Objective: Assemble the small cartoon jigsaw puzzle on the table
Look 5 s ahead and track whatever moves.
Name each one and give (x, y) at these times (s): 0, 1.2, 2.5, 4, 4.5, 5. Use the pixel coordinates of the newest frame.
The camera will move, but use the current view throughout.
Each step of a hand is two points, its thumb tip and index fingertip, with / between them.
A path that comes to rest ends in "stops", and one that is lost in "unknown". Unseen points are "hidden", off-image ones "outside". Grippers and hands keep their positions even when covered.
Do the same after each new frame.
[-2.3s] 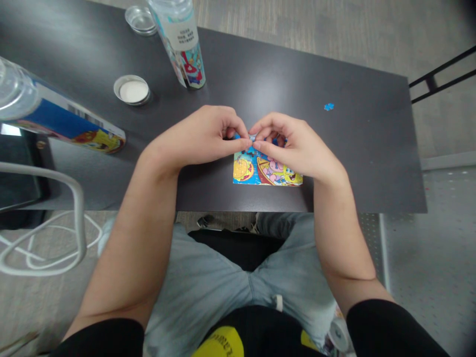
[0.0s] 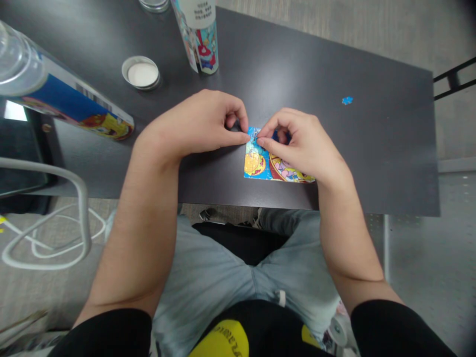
blue jigsaw piece: (347, 100) (334, 97) (315, 104) (263, 130) (265, 119) (264, 123)
left hand: (247, 141)/(242, 135) (258, 130)/(241, 128) (255, 124)/(246, 126) (249, 128)/(245, 128) (259, 134)/(254, 132) (259, 127)/(256, 131)
right hand: (252, 148)/(263, 143) (332, 103)/(335, 98) (315, 97)/(318, 96) (261, 142)/(261, 133) (264, 120)/(268, 110) (263, 133)/(262, 116)

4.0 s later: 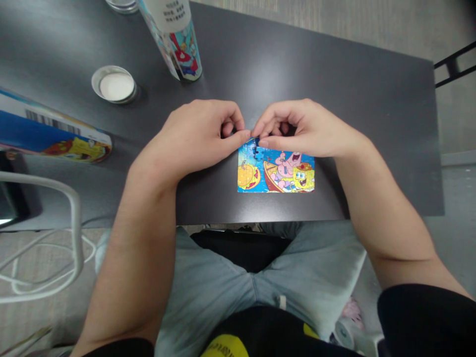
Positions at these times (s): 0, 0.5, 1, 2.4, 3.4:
blue jigsaw piece: (256, 140) (258, 128) (257, 132) (252, 147) hidden
left hand: (242, 137)/(238, 136) (252, 144)/(247, 142) (252, 137)/(249, 140) (241, 148)/(240, 144) (229, 106)/(221, 116)
right hand: (255, 154)/(255, 142) (256, 133)/(261, 119) (256, 146)/(255, 125) (254, 153)/(252, 145) (301, 114)/(292, 108)

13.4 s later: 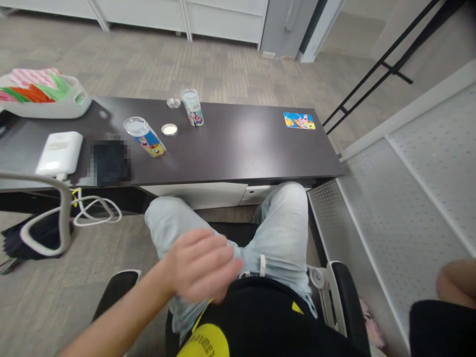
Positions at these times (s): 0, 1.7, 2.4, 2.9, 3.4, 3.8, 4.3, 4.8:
clear tube with pale cartoon label: (193, 108) (193, 108) (193, 108) (193, 108) (197, 113) (210, 131) (211, 130) (210, 125)

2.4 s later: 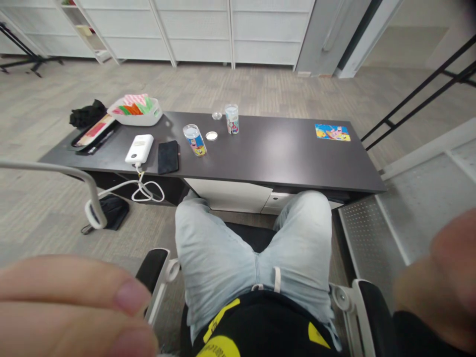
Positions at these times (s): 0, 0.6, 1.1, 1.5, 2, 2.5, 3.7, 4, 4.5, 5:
clear tube with pale cartoon label: (232, 119) (232, 119) (235, 121) (244, 136) (245, 135) (244, 131) (262, 130) (270, 143) (266, 140) (256, 133)

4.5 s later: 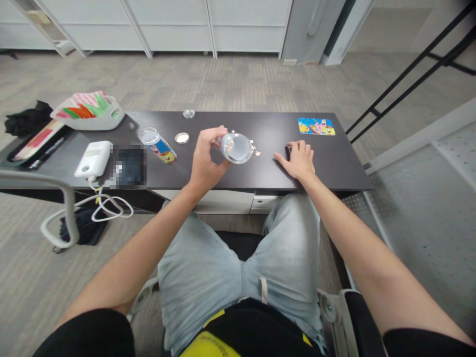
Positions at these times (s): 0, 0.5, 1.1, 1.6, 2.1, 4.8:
clear tube with pale cartoon label: (234, 147) (226, 136) (212, 144) (201, 142) (196, 113) (202, 115)
left hand: (235, 156)/(225, 135) (228, 144)/(216, 124) (220, 141)/(214, 119) (206, 144)/(207, 147) (210, 127)/(200, 114) unknown

